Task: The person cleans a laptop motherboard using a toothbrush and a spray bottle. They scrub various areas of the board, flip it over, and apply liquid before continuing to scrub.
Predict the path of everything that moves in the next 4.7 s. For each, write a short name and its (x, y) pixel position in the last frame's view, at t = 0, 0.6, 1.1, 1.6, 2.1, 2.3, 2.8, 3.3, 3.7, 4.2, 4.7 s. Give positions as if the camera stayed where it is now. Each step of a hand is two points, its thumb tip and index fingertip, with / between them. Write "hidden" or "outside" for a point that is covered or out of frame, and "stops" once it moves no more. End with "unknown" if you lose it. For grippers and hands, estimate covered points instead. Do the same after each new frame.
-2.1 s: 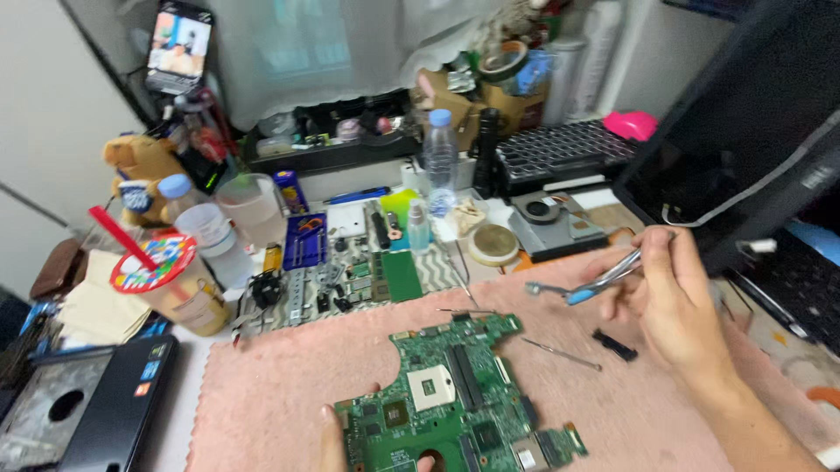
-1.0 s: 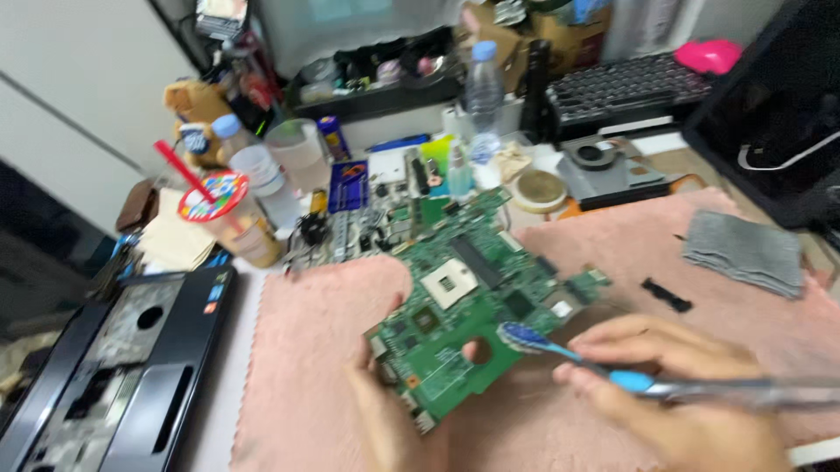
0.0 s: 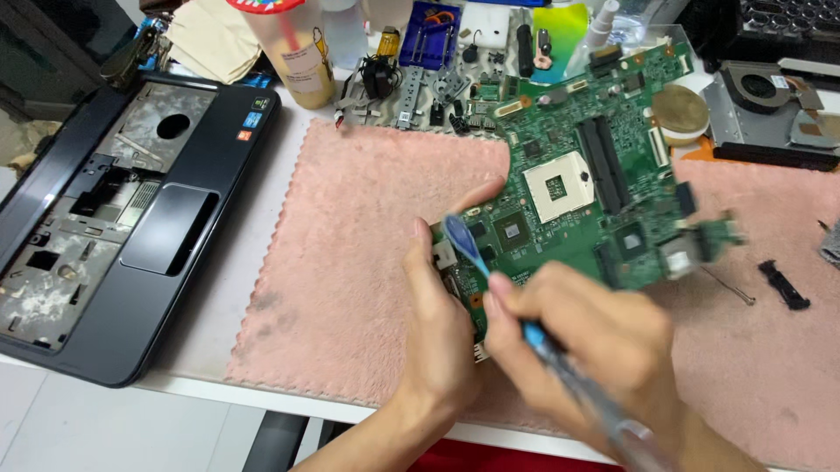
green laptop motherboard: (575, 210) (546, 202) (552, 214) (575, 225) (598, 266) (572, 236) (547, 209) (528, 208) (509, 201) (507, 197) (522, 205)
blue and grey toothbrush: (545, 351) (562, 421) (573, 376) (557, 380) (612, 364) (571, 389) (556, 385) (584, 429) (599, 396) (576, 396) (523, 395)
left hand: (416, 232)/(500, 198) (406, 223)/(468, 186) (416, 227)/(483, 196) (424, 229)/(495, 199) (448, 245)/(545, 229) (418, 223)/(506, 202) (405, 230)/(472, 195) (397, 235)/(455, 198) (375, 239)/(432, 197) (373, 238)/(426, 199) (385, 255)/(457, 217)
right hand: (490, 305)/(507, 319) (527, 385)/(530, 418) (515, 328)/(527, 335) (509, 324)/(540, 363) (535, 317)/(545, 344) (500, 343)/(520, 374) (481, 339)/(484, 361) (514, 391)/(532, 426) (546, 349)/(556, 379) (525, 346)/(535, 378) (470, 352)/(486, 375)

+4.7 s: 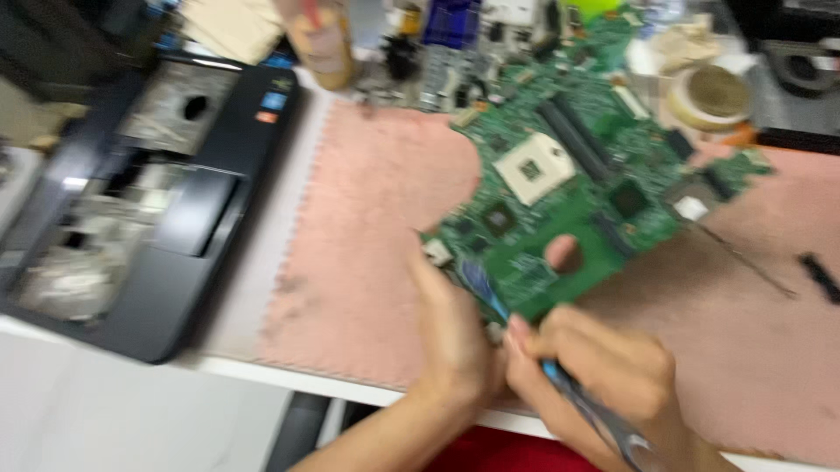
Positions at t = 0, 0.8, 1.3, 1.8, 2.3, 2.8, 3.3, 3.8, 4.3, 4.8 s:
green laptop motherboard: (562, 191) (571, 209) (596, 214) (647, 236) (635, 242) (620, 233) (645, 243) (617, 238) (596, 248) (559, 291)
blue and grey toothbrush: (564, 383) (643, 363) (643, 361) (601, 371) (623, 386) (622, 398) (658, 343) (675, 372) (706, 284) (739, 251)
left hand: (419, 240)/(492, 203) (434, 244)/(506, 216) (433, 243)/(530, 215) (466, 245)/(558, 214) (472, 239)/(536, 219) (471, 230)/(553, 215) (475, 228)/(555, 247) (469, 221)/(548, 219) (455, 221)/(541, 211) (426, 235)/(519, 262)
right hand: (509, 339)/(525, 362) (578, 305)/(583, 345) (569, 307)/(592, 344) (548, 326)/(567, 344) (570, 330)/(590, 357) (578, 344)/(600, 380) (604, 280)/(621, 312) (617, 320)/(629, 358) (634, 245)/(664, 266) (645, 262)/(680, 275)

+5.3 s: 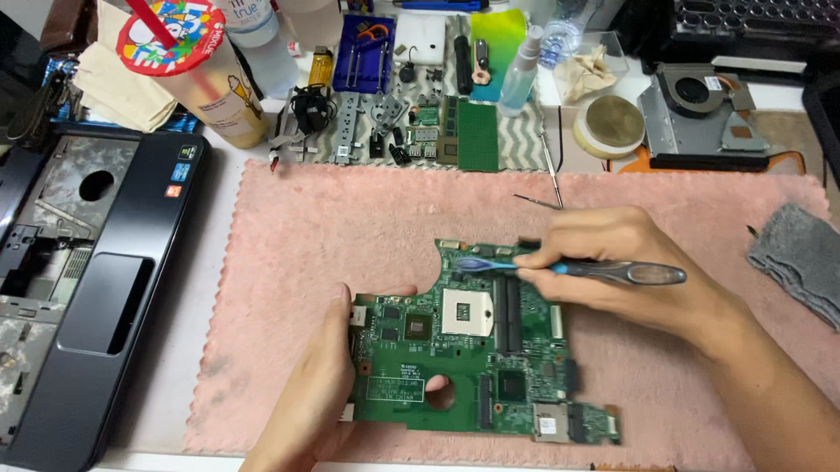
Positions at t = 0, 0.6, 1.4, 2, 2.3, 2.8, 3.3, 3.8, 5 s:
blue and grey toothbrush: (577, 269) (567, 255) (538, 282) (547, 410) (552, 453) (542, 447) (611, 388) (643, 371) (675, 400)
left hand: (343, 290)/(423, 300) (277, 351)/(302, 331) (388, 423)/(355, 296) (388, 426)/(358, 301) (391, 426)/(364, 306) (388, 422)/(363, 305) (439, 434)/(414, 295) (440, 436)/(418, 299) (439, 436)/(421, 302)
right hand: (527, 286)/(532, 289) (513, 255)/(516, 246) (488, 302)/(479, 297) (488, 382)/(504, 392) (510, 415)/(524, 436) (511, 408)/(524, 445) (554, 397)/(572, 407) (577, 382)/(566, 375) (621, 404)/(664, 422)

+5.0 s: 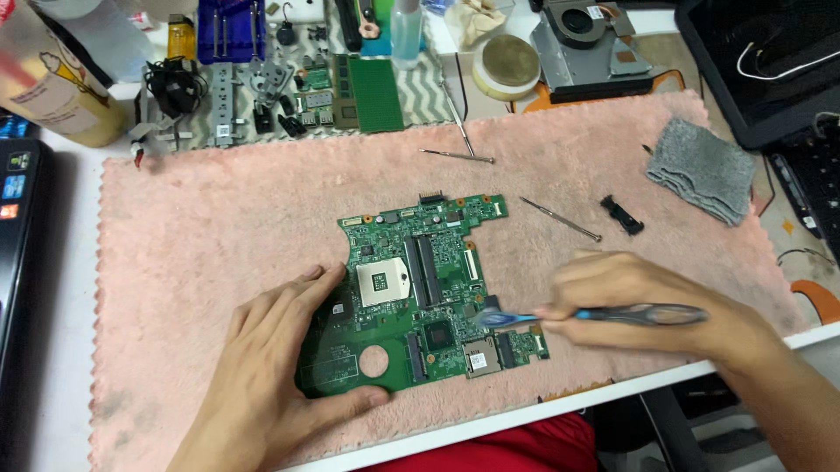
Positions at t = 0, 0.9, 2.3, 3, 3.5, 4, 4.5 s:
green laptop motherboard: (402, 304) (399, 312) (398, 313) (401, 310) (405, 309) (418, 313) (423, 308)
blue and grey toothbrush: (596, 315) (493, 462) (598, 355) (597, 332) (618, 436) outside (570, 449)
left hand: (385, 410)/(339, 277) (410, 393)/(354, 292) (410, 393)/(360, 295) (405, 392)/(359, 289) (407, 393)/(369, 284) (459, 390)/(441, 296) (456, 391)/(448, 295)
right hand: (550, 331)/(590, 338) (456, 427)/(442, 409) (537, 359)/(514, 341) (527, 359)/(502, 341) (562, 376)/(548, 361) (517, 424)/(511, 395) (540, 406)/(546, 375)

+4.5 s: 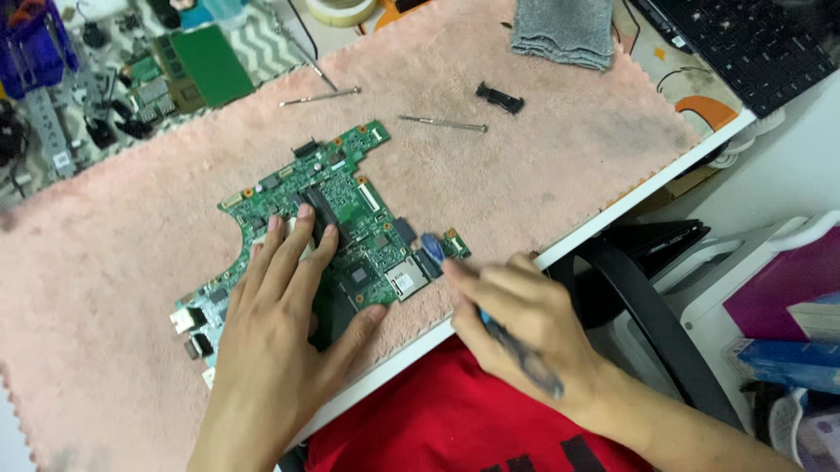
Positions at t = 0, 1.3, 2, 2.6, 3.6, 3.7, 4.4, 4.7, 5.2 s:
green laptop motherboard: (315, 254) (285, 267) (365, 303) hidden (319, 273) (316, 272) (310, 267) (300, 258) (301, 260)
blue and grey toothbrush: (491, 324) (425, 192) (416, 149) (411, 129) (429, 104) (420, 101) (451, 69) (446, 131) (441, 142)
left hand: (380, 319)/(335, 234) (338, 329)/(307, 305) (389, 360)/(391, 355) unknown
right hand: (459, 299)/(445, 267) (389, 230)/(373, 223) (383, 191)/(367, 190) (378, 174)/(363, 172) (387, 157)/(370, 148) (379, 155)/(358, 144) (395, 108)/(391, 97) (397, 143)/(381, 123) (394, 148)/(385, 134)

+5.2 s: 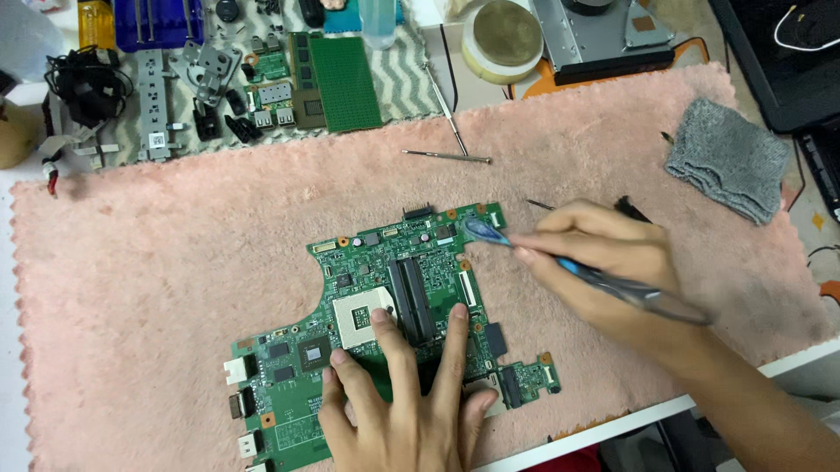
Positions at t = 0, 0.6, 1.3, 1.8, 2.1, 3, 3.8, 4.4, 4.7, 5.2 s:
blue and grey toothbrush: (588, 274) (589, 271) (566, 312) (524, 297) (520, 284) (527, 208) (506, 193) (605, 184) (508, 173) (508, 69)
left hand: (502, 398)/(456, 312) (496, 384)/(457, 311) (493, 379)/(452, 309) (497, 378)/(456, 310) (496, 379)/(456, 309) (491, 392)/(456, 311) (495, 388)/(457, 310) (484, 389)/(456, 317) (489, 391)/(434, 314) (470, 395)/(417, 330)
right hand: (527, 254)/(523, 235) (513, 243)/(512, 228) (505, 275)/(495, 264) (473, 259)/(462, 260) (472, 249)/(463, 246) (472, 243)/(461, 230) (459, 232)/(450, 220) (529, 210)/(526, 195) (440, 194)/(434, 175) (446, 93)/(444, 83)

